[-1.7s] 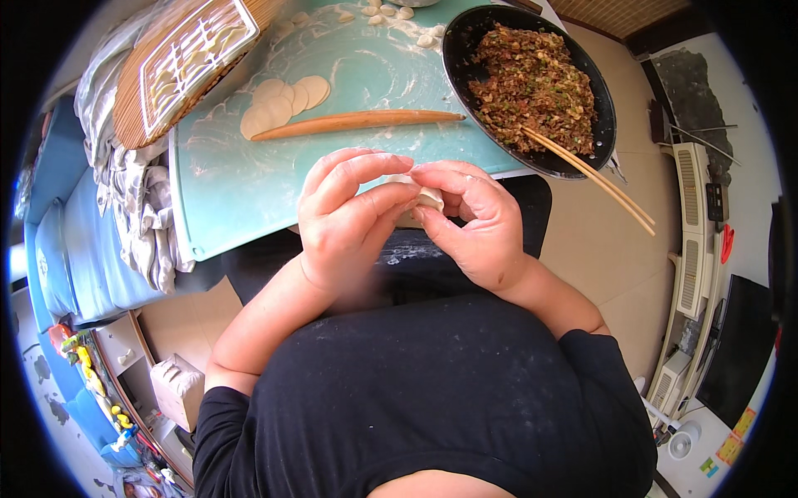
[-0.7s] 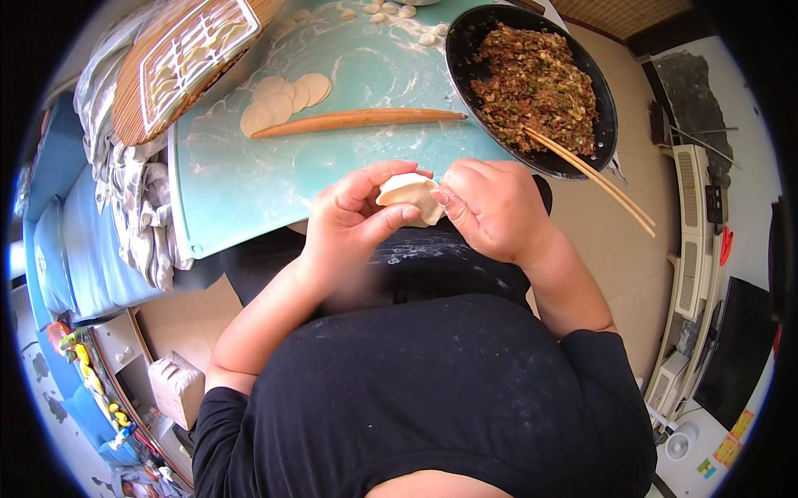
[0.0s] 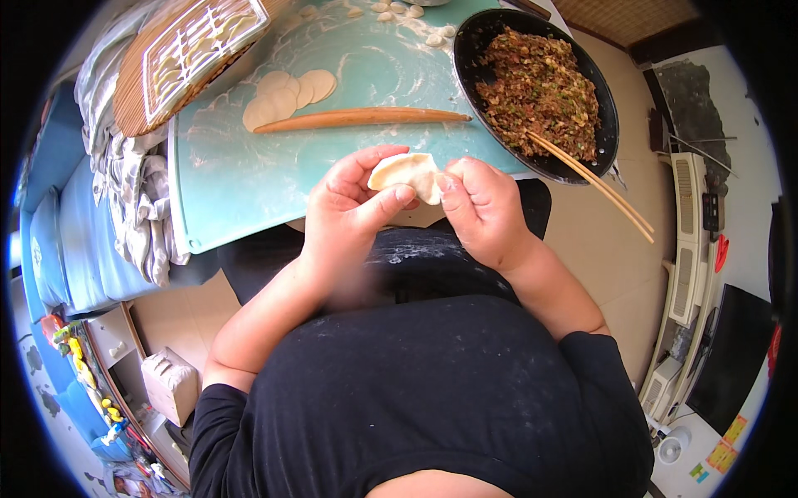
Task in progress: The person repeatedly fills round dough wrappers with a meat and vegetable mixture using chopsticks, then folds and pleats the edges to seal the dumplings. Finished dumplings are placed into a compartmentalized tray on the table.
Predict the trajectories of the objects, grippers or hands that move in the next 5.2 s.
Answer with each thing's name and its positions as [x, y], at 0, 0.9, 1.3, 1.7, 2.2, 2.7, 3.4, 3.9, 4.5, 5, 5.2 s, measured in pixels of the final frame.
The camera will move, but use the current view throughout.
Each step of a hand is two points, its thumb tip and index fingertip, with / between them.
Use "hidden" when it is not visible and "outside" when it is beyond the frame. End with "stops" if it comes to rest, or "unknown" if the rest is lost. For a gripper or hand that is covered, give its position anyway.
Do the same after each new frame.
pleated dumpling: [409, 177] [404, 181] [405, 195] [404, 205] [407, 221] [292, 109] [229, 8] [231, 13] hidden hidden hidden
round dough wrapper for a dumpling: [273, 88] [273, 88] [273, 88] [273, 88] [273, 88] [273, 88] [273, 88] [273, 88] [273, 90] [325, 101] [342, 113]
pair of wooden chopsticks: [592, 183] [592, 183] [592, 183] [592, 183] [592, 183] [592, 183] [592, 183] [592, 183] [590, 186] [620, 156] [610, 153]
left hand: [407, 189]/[404, 151] [397, 183]/[399, 143] [400, 190]/[405, 147] [402, 196]/[414, 160] [411, 211]/[426, 187] [286, 111]/[296, 85] [236, 15]/[235, 5] [285, 92]/[283, 85] [271, 101]/[266, 93] [298, 103]/[314, 94] [317, 116]/[337, 103]
right hand: [440, 182]/[449, 194] [426, 195]/[441, 205] [423, 191]/[440, 201] [417, 192]/[437, 200] [416, 195]/[435, 198] [470, 154]/[466, 171] [488, 179]/[482, 195] [541, 194]/[529, 209] [626, 203]/[624, 200] [620, 134]/[602, 133] [613, 133]/[596, 130]

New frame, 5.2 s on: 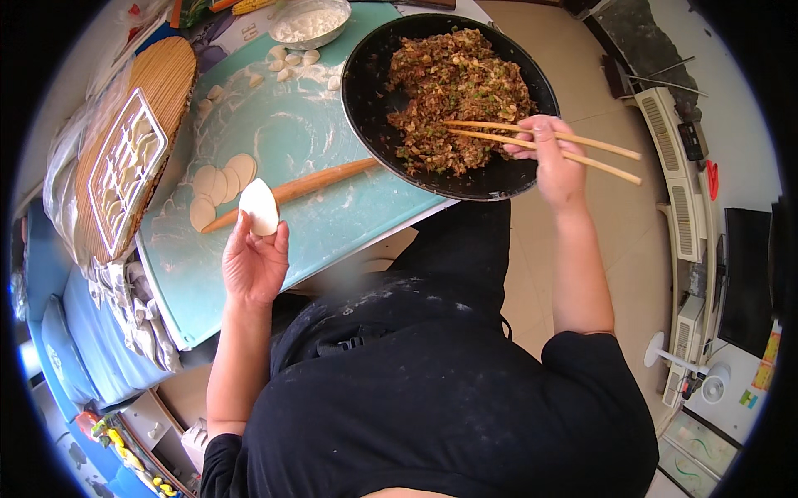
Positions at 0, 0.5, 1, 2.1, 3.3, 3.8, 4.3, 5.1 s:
round dough wrapper for a dumpling: [258, 207] [312, 218] [378, 211] [369, 201] [394, 205] [361, 211] [341, 212] [326, 241]
pair of wooden chopsticks: [545, 144] [507, 141] [521, 160] [495, 265] [527, 233] [475, 296] [458, 295] [476, 190]
left hand: [238, 217]/[252, 196] [298, 221]/[318, 194] [372, 204]/[386, 189] [332, 186]/[371, 175] [362, 186]/[399, 180] [324, 195]/[366, 180] [303, 196]/[346, 175] [287, 212]/[340, 190]
right hand: [542, 121]/[524, 123] [491, 119]/[478, 124] [511, 140]/[495, 145] [514, 267]/[499, 250] [557, 224]/[531, 219] [516, 332]/[499, 285] [495, 337]/[486, 289] [551, 149]/[514, 167]

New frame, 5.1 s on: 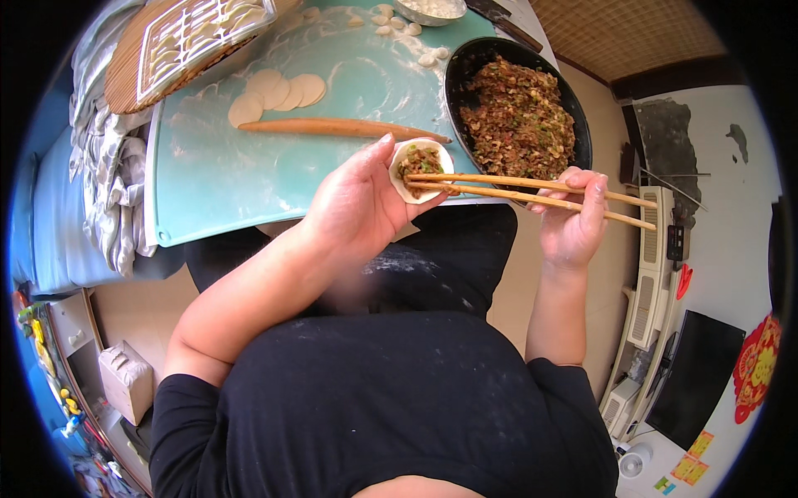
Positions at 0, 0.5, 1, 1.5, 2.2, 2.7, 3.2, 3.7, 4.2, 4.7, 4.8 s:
round dough wrapper for a dumpling: [420, 171] [419, 182] [413, 184] [405, 177] [400, 167] [392, 177] [410, 190] [413, 197] [415, 207] [416, 226] [415, 229]
pair of wooden chopsticks: [534, 192] [538, 188] [515, 176] [509, 181] [539, 228] [561, 219] stops
left hand: [386, 132]/[435, 139] [390, 144]/[429, 159] [381, 144]/[429, 158] [370, 142]/[418, 150] [363, 136]/[412, 139] [371, 149]/[402, 153] [402, 158]/[427, 165] [400, 170]/[423, 170] [428, 236]/[432, 179] [428, 248]/[436, 188] [423, 251]/[436, 184]
right hand: [603, 183]/[574, 184] [602, 164]/[573, 172] [582, 161]/[555, 168] [575, 165]/[550, 172] [599, 272]/[575, 240] [563, 200]/[555, 212] [441, 242]/[451, 223] [431, 233]/[419, 217] [428, 224]/[441, 214] [435, 236]/[443, 210] [435, 243]/[440, 217]

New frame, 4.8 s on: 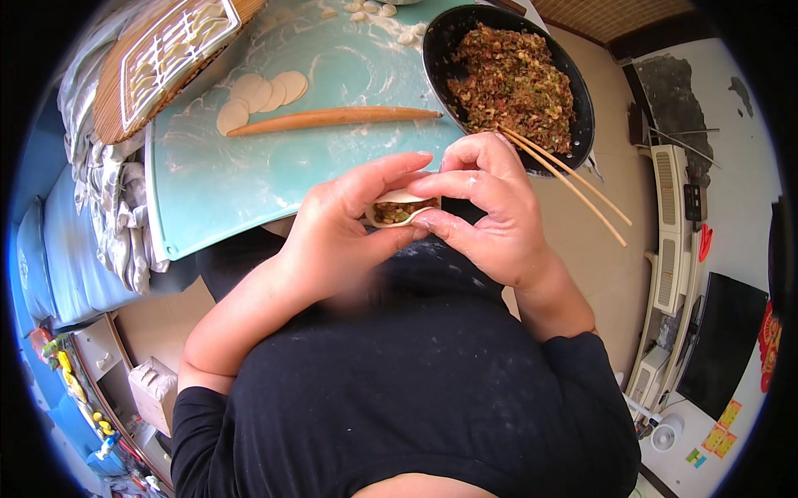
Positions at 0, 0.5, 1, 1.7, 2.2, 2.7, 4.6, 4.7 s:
round dough wrapper for a dumpling: [401, 208] [395, 214] [404, 198] [399, 192] [395, 194] stops
left hand: [415, 230]/[418, 158] [420, 239]/[425, 166] [407, 224]/[408, 170] [404, 218]/[403, 162] [403, 217]/[403, 166] [398, 217]/[397, 163] [407, 220]/[404, 172] [406, 220]/[403, 173]
right hand: [424, 220]/[423, 191] [430, 219]/[427, 202] [472, 196]/[463, 177] [420, 226]/[440, 204] [416, 209]/[445, 209] [436, 191]/[435, 171] [414, 199]/[411, 176] [412, 201]/[409, 176]

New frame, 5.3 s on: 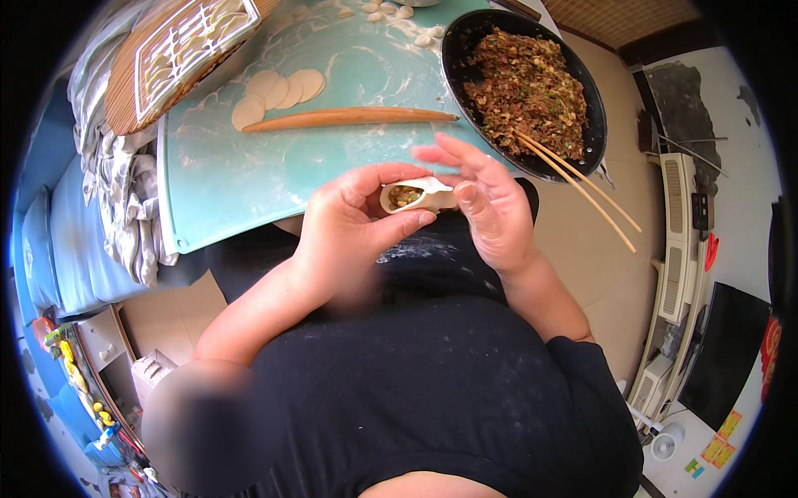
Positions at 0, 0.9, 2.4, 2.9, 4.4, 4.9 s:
round dough wrapper for a dumpling: [416, 195] [419, 193] [424, 194] [431, 188] [433, 200] [433, 204]
left hand: [425, 221]/[423, 172] [415, 200]/[412, 170] [400, 195]/[406, 170] [417, 206]/[411, 180] [410, 205]/[412, 190] [416, 218]/[426, 187]
right hand: [445, 197]/[436, 157] [431, 212]/[421, 165] [431, 213]/[426, 176] [429, 202]/[428, 167] [430, 213]/[419, 177] [435, 216]/[419, 178]

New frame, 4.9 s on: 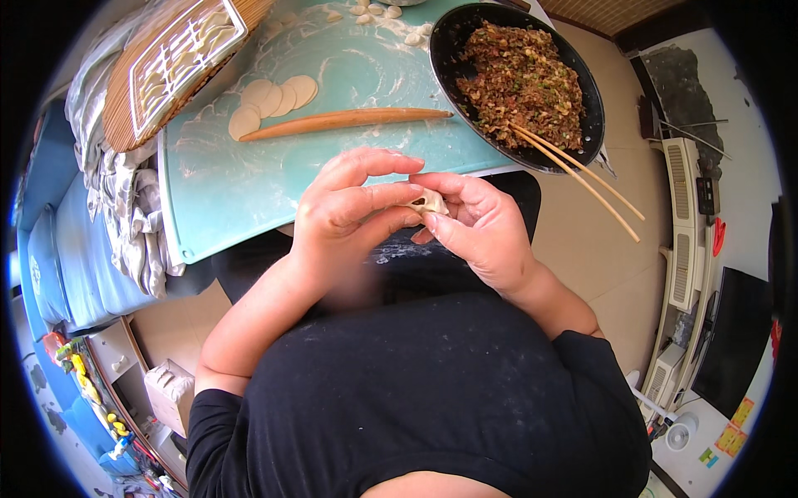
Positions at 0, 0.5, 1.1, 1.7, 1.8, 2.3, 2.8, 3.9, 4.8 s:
round dough wrapper for a dumpling: [426, 203] [423, 201] [423, 201] [415, 189] [410, 191] [405, 201] [405, 209] [390, 228] [387, 204]
left hand: [410, 217]/[417, 186] [403, 213]/[405, 197] [410, 214]/[409, 200] [420, 212]/[410, 150] [414, 208]/[415, 162] [404, 213]/[410, 174] [396, 208]/[412, 174] [384, 206]/[405, 189] [382, 199]/[398, 174]
right hand: [429, 215]/[411, 178] [422, 215]/[405, 178] [423, 215]/[405, 179] [434, 196]/[430, 164] [432, 197]/[431, 171] [424, 202]/[445, 204] [423, 203]/[444, 211] [400, 204]/[414, 207] [398, 190]/[410, 204]

